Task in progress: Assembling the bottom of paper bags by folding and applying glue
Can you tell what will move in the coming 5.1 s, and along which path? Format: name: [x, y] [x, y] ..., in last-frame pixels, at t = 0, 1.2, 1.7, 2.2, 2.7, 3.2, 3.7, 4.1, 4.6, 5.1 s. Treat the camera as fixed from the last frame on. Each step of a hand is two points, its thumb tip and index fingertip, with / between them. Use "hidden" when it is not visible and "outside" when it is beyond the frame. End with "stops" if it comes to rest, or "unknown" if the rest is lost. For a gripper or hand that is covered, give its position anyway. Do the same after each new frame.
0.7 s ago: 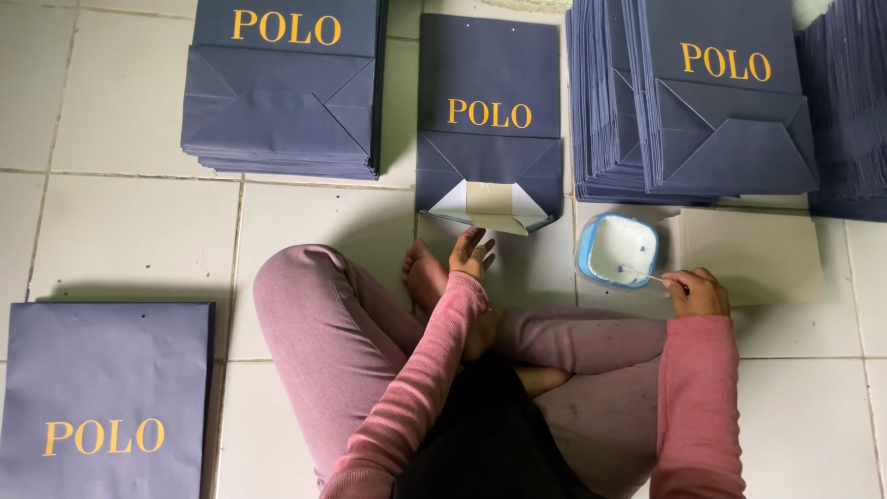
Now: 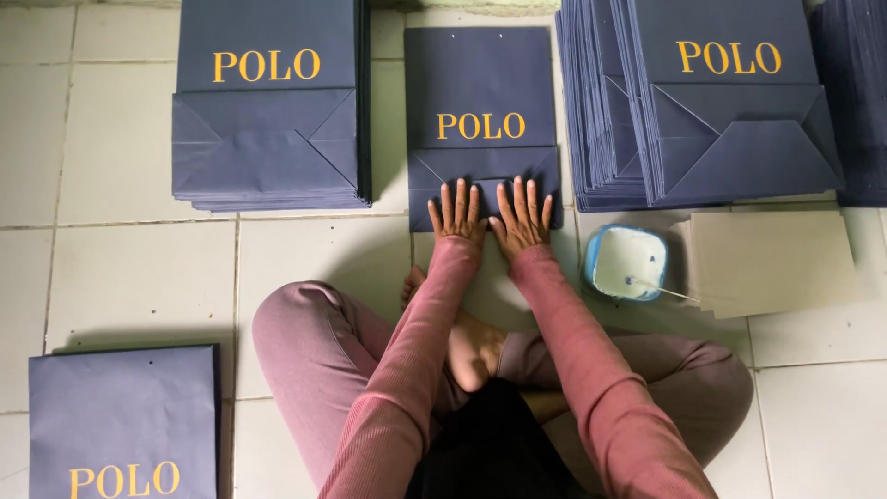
navy POLO paper bag: [482, 129] [480, 142] [476, 142] [468, 140] stops
left hand: [484, 223]/[475, 188] [460, 259]/[431, 231] [427, 237]/[416, 253] [452, 263]/[439, 235] [450, 266]/[439, 237] [447, 262]/[430, 235] [466, 224]/[459, 197] [465, 228]/[460, 198] [484, 232]/[476, 201] [485, 233]/[484, 200]
right hand: [492, 218]/[500, 187] [485, 233]/[499, 200] [479, 231]/[485, 200] [445, 225]/[446, 196] [443, 228]/[441, 201] [477, 224]/[485, 193] [475, 225]/[489, 191] [474, 225]/[489, 192] [496, 250]/[501, 216] [513, 278]/[527, 247]

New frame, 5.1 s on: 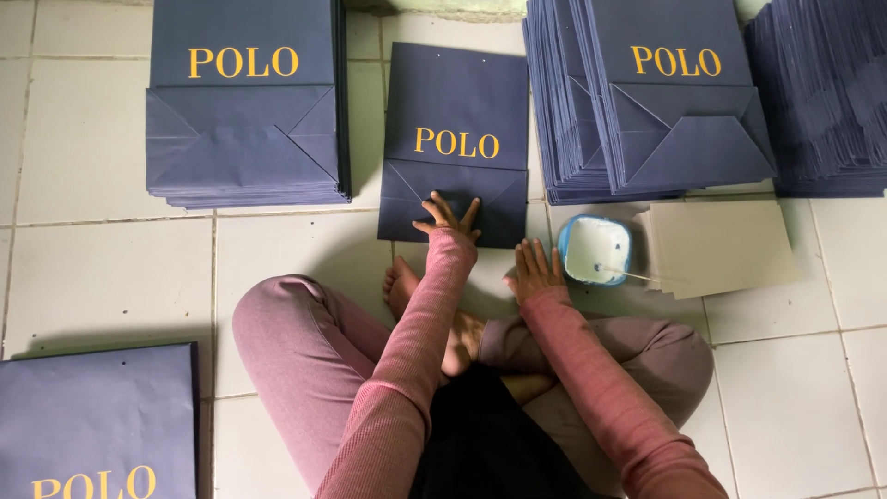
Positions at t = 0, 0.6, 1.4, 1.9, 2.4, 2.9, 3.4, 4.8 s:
left hand: [476, 235]/[473, 204] [460, 236]/[460, 208] [430, 271]/[406, 234] [435, 252]/[421, 225] [455, 235]/[443, 204] [461, 233]/[444, 207] [460, 229]/[447, 203] [454, 228]/[440, 203]
right hand: [505, 278]/[517, 248] [471, 234]/[477, 205] [459, 239]/[478, 204] [458, 239]/[477, 202] [461, 239]/[471, 201] [468, 240]/[469, 207] [481, 252]/[486, 216] [468, 259]/[478, 227]

